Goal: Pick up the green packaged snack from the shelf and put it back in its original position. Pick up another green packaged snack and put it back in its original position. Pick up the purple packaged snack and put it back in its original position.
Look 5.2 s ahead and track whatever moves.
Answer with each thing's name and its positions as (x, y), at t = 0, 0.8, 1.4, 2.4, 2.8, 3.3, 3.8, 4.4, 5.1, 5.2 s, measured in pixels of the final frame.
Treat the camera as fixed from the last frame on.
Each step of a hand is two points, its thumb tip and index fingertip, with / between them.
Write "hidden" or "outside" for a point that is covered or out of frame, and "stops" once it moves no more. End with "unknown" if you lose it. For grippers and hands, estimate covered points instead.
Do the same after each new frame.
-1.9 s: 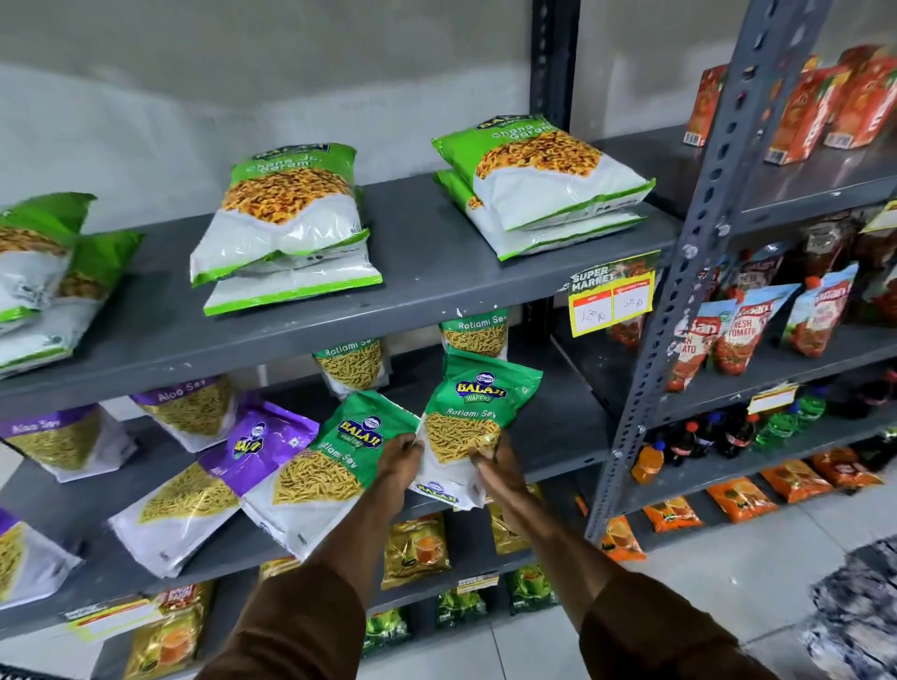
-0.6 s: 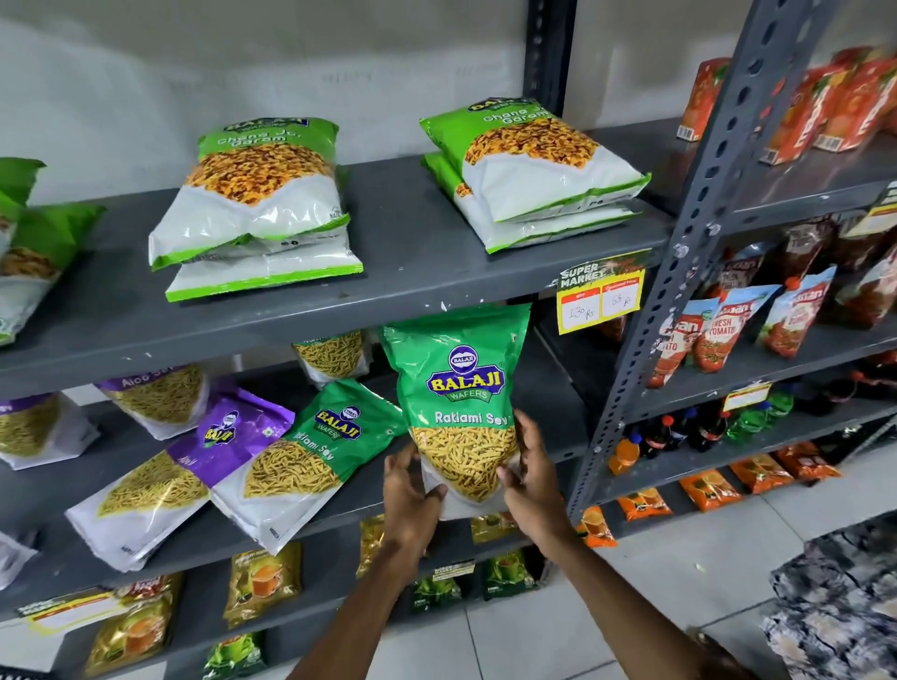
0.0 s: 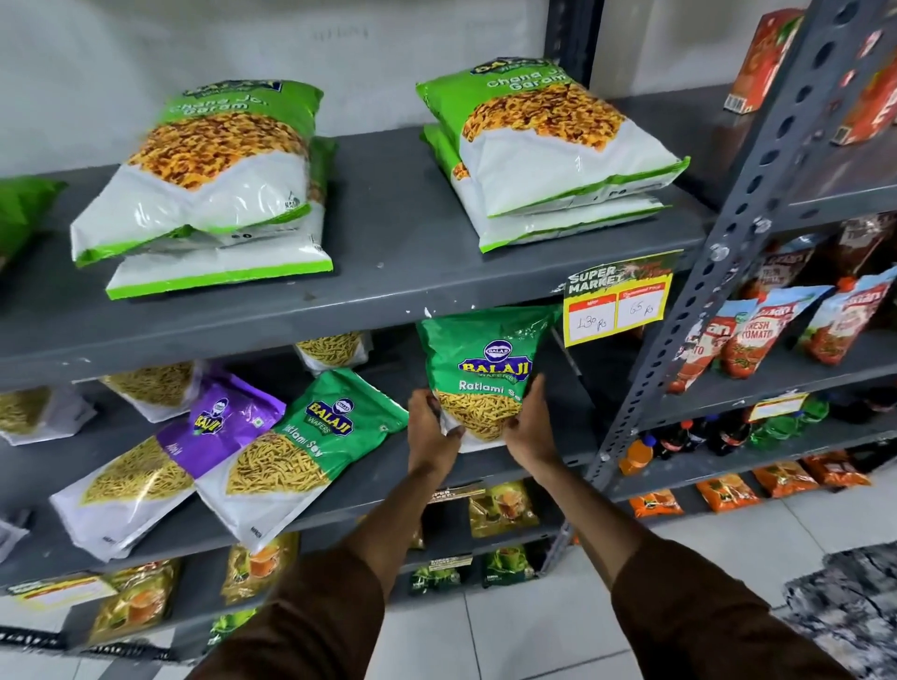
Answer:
green Balaji Ratlami Sev pouch: (299, 454) (312, 451) (260, 499) (309, 453) (339, 409) (331, 410) stops
purple Balaji Aloo Sev pouch: (164, 464) (164, 464) (164, 464) (164, 464) (164, 464) (164, 464) (181, 459) (98, 521) outside outside
left hand: (466, 436)/(441, 413) (229, 449)/(240, 460) (184, 568)/(185, 549) (270, 519)/(268, 492) (311, 453)/(291, 442) (278, 444)/(268, 425) (127, 445)/(126, 437) (26, 567)/(31, 551) outside outside
right hand: (497, 424)/(514, 385) (284, 472)/(320, 480) (252, 553)/(297, 507) (348, 503)/(345, 458) (376, 436)/(379, 394) (353, 486)/(377, 448) (179, 489)/(211, 479) (66, 587)/(125, 534) outside/(25, 615) (12, 668)/(64, 591)

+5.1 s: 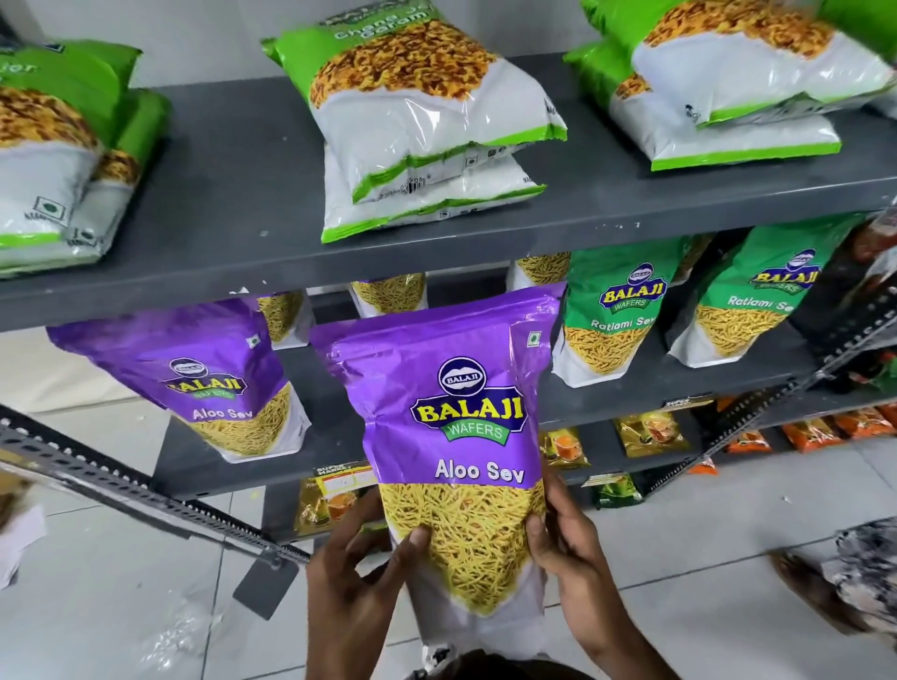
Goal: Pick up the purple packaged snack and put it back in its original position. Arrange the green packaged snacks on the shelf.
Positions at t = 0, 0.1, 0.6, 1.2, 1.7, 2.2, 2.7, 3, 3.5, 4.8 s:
green Balaji Ratlami Sev pouch: (614, 317) (614, 317) (614, 317) (614, 317) (614, 317) (614, 317) (614, 317) (610, 312) (600, 315) (640, 306)
purple Balaji Aloo Sev pouch: (455, 474) (450, 457) (410, 357) (401, 353) (400, 350) stops
left hand: (432, 538)/(409, 496) (425, 515)/(407, 484) (388, 390)/(363, 362) (384, 387)/(353, 361) (385, 394)/(372, 378) (401, 391)/(380, 375) (547, 378)/(536, 362) (589, 347)/(566, 330) (594, 343)/(553, 326) (808, 320)/(728, 291)
right hand: (515, 517)/(515, 455) (504, 498)/(502, 445) (446, 382)/(439, 352) (423, 383)/(441, 344) (419, 393)/(440, 356) (431, 397)/(462, 348) (617, 359)/(651, 331) (634, 344)/(656, 317) (620, 364)/(638, 322) (785, 324)/(785, 297)

